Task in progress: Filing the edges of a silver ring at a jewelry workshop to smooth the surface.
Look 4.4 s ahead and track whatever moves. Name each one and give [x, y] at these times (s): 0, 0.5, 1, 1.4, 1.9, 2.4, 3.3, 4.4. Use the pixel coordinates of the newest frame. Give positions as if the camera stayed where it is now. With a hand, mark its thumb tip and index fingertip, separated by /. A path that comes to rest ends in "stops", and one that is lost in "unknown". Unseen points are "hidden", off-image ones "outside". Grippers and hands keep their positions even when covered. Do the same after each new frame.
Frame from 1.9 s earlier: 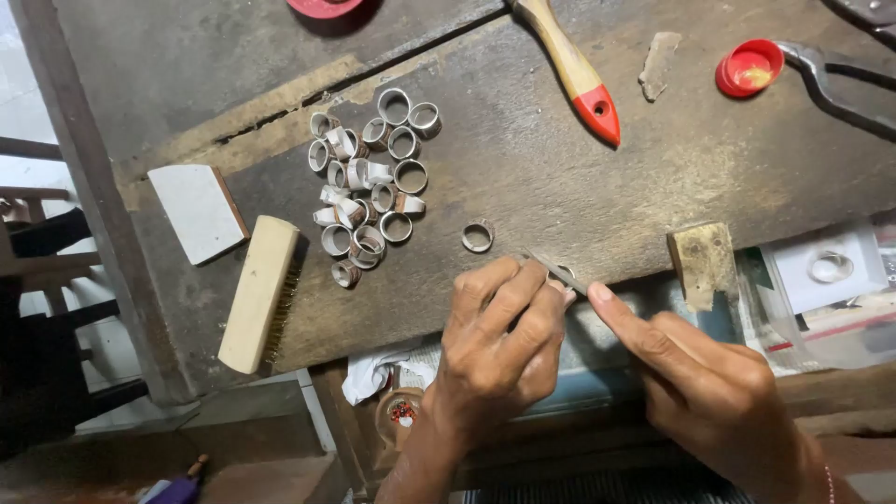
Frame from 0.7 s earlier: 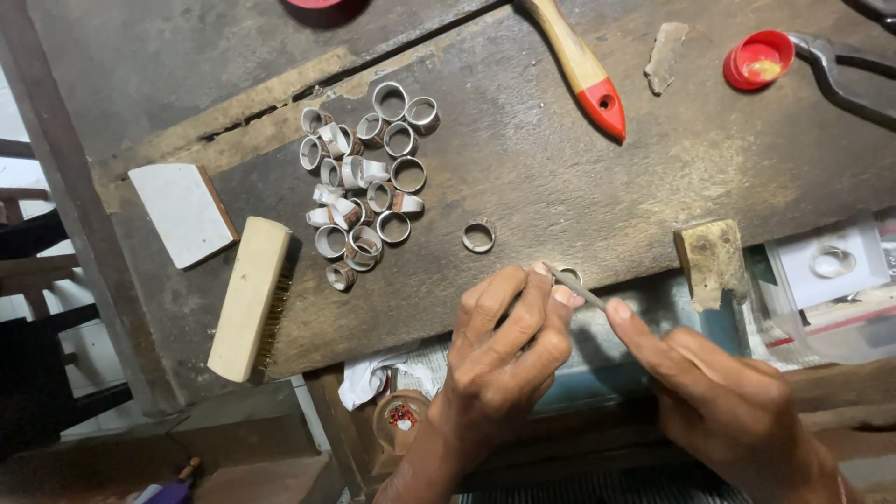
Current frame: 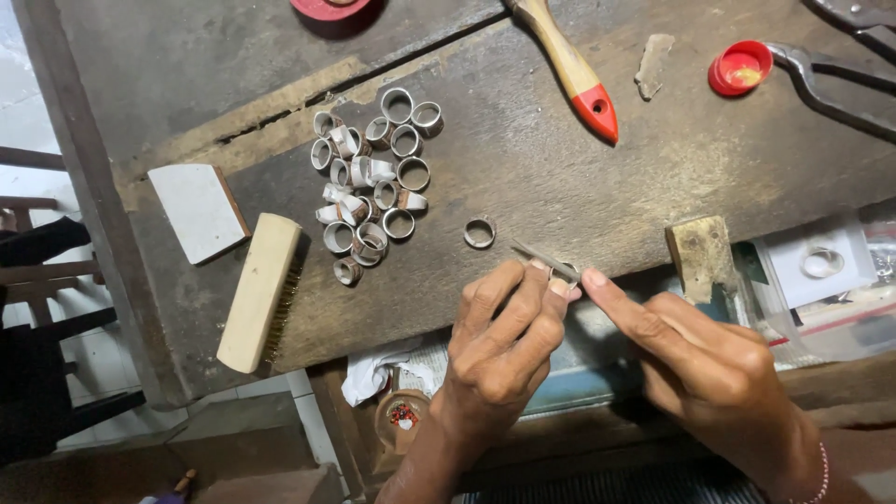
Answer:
small metal file with red handle: [552, 263] [553, 264] [555, 269] [555, 269] [561, 269] [571, 276] [555, 262] [562, 263]
left hand: [559, 301]/[560, 290] [567, 301]/[561, 292] [564, 304]/[560, 297] [557, 304]/[559, 293] [556, 303]/[564, 288] [565, 306]/[562, 294] [556, 305]/[563, 306] [562, 310]/[563, 312]
right hand: [626, 332]/[598, 284] [628, 334]/[598, 284] [630, 337]/[601, 287] [640, 330]/[592, 292] [638, 329]/[600, 287] [647, 335]/[616, 295] [632, 322]/[597, 280] [641, 327]/[607, 282]

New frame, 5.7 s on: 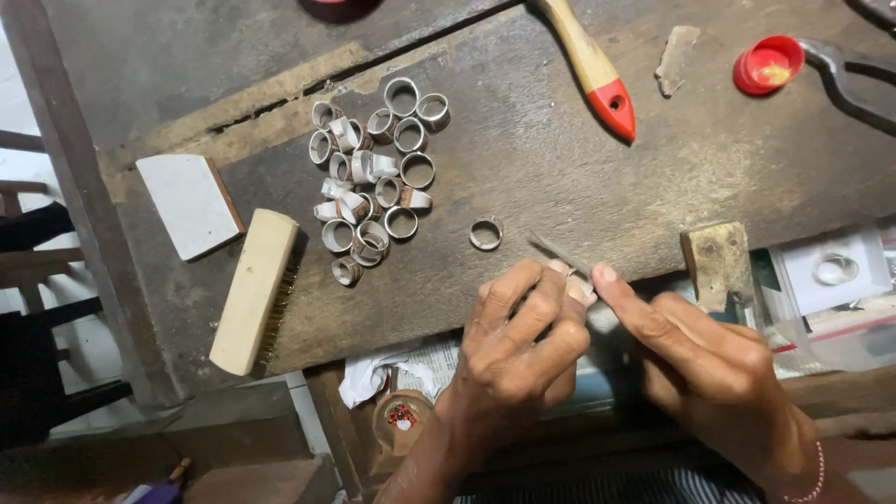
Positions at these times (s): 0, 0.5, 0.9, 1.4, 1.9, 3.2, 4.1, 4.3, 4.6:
small metal file with red handle: [563, 255] [569, 261] [569, 264] [583, 278] [591, 286] [585, 285] [595, 288] [571, 267] [597, 293]
right hand: [640, 324]/[608, 279] [648, 325]/[612, 283] [653, 336]/[610, 293] [686, 343]/[625, 304] [663, 357]/[632, 312] [655, 358]/[633, 310] [681, 357]/[636, 315] [652, 335]/[620, 291] [680, 358]/[640, 320]

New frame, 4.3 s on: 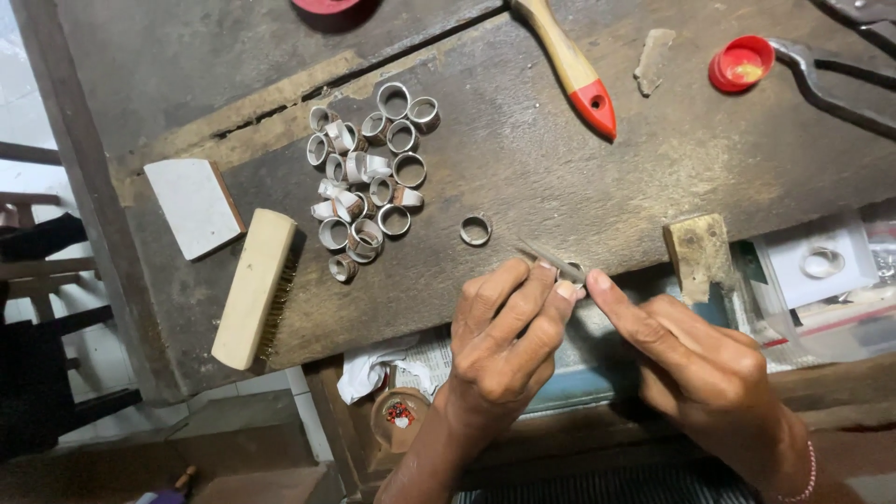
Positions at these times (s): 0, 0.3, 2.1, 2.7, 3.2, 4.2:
silver ring: [571, 274] [570, 274] [553, 281] [542, 297] [548, 292] [559, 297]
small metal file with red handle: [557, 263] [584, 289] [583, 226] [562, 264] stops
left hand: [561, 304]/[566, 292] [551, 306]/[567, 293] [547, 320]/[558, 316] [542, 322]/[516, 287] [548, 320]/[540, 285] [564, 315]/[536, 278]
right hand: [637, 328]/[604, 285] [665, 350]/[625, 313] [639, 324]/[612, 237] [635, 313]/[605, 274] [639, 311]/[600, 270] [625, 309]/[596, 267]

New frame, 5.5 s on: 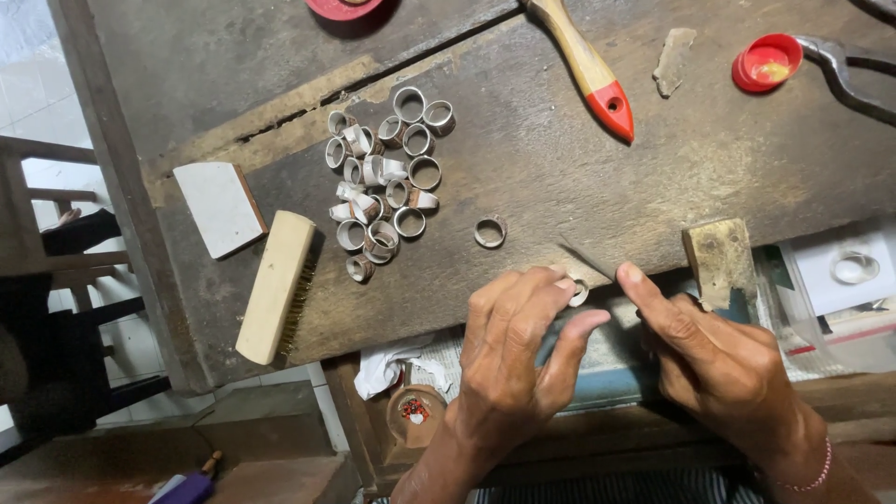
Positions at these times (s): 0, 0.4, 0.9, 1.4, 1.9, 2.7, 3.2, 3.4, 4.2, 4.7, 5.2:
silver ring: [575, 293] [578, 291] hidden hidden hidden [639, 333] [649, 334] [647, 332] [616, 318] [592, 306] [574, 287]
small metal file with red handle: [589, 263] [588, 262] [586, 266] [609, 274] [602, 282] [640, 312] [641, 307] [642, 303] [606, 293] [591, 264] [546, 250]
left hand: [599, 309]/[574, 293] [585, 302]/[578, 291] [591, 303]/[593, 298] [610, 309]/[590, 298] [607, 313]/[582, 300] [642, 354]/[626, 323] [655, 350]/[637, 334] [653, 348]/[631, 330] [615, 343]/[615, 321] [575, 342]/[563, 317] [578, 309]/[552, 293]
right hand: [670, 315]/[635, 276] [674, 313]/[632, 275] [668, 314]/[630, 274] [653, 323]/[652, 276] [650, 328]/[648, 276] [656, 347]/[669, 322] [666, 335]/[664, 312] [664, 332]/[663, 311] [638, 324]/[637, 290] [628, 300]/[628, 277] [588, 280]/[595, 273]

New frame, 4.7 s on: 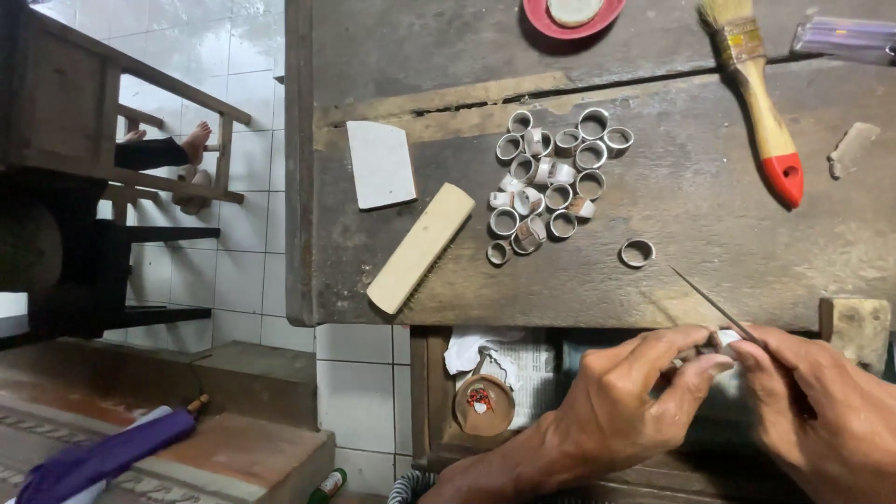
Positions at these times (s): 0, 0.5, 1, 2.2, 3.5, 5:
silver ring: [725, 340] [722, 318] [738, 303] [750, 302] [742, 292] [743, 303]
small metal file with red handle: [717, 305] [694, 280] [735, 297] [723, 326] [726, 326] [731, 300]
left hand: [723, 365]/[712, 340] [729, 337]/[706, 317] [737, 334]/[729, 319] [758, 322]/[749, 315] [749, 319]/[750, 310] [737, 327]/[746, 317]
right hand: [749, 347]/[753, 325] [734, 315]/[740, 311] [795, 359]/[781, 315] [820, 427]/[767, 362] [838, 412]/[769, 342] [853, 394]/[774, 334]

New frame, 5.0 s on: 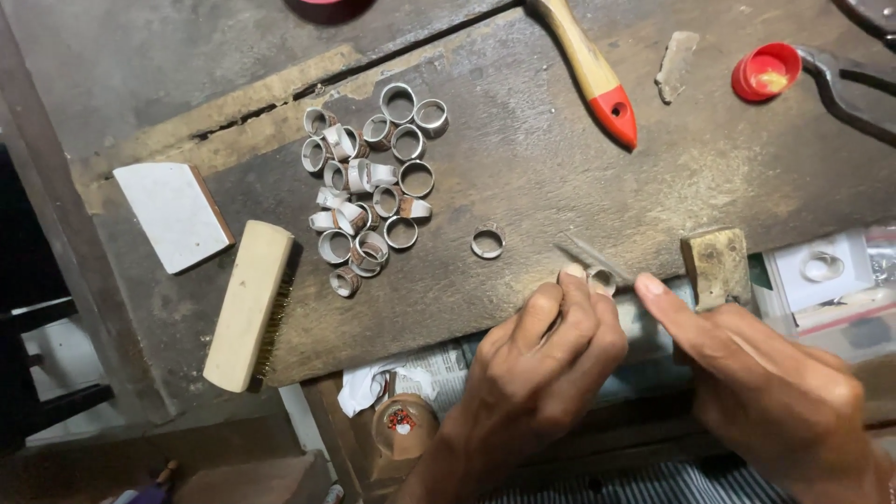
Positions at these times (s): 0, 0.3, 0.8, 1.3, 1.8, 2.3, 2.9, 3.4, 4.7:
silver ring: [601, 280] [604, 281] [604, 281] [610, 281] [610, 281] [614, 284] [620, 288] [624, 286] [627, 304]
small metal file with red handle: [603, 260] [608, 282] [607, 284] [604, 280] [598, 276] [597, 266] [592, 263] [599, 263] [590, 277]
left hand: [598, 311]/[608, 294] [604, 310]/[613, 294] [606, 315]/[613, 298] [607, 315]/[617, 295] [610, 310]/[616, 299] [611, 309]/[617, 303] [615, 314]/[619, 301] [612, 318]/[619, 303] [624, 341]/[622, 312]
right hand: [734, 330]/[646, 293] [717, 352]/[650, 308] [728, 352]/[646, 309] [723, 355]/[645, 310] [721, 352]/[643, 303] [722, 357]/[641, 301] [718, 341]/[646, 287] [719, 346]/[651, 292] [676, 361]/[637, 307]

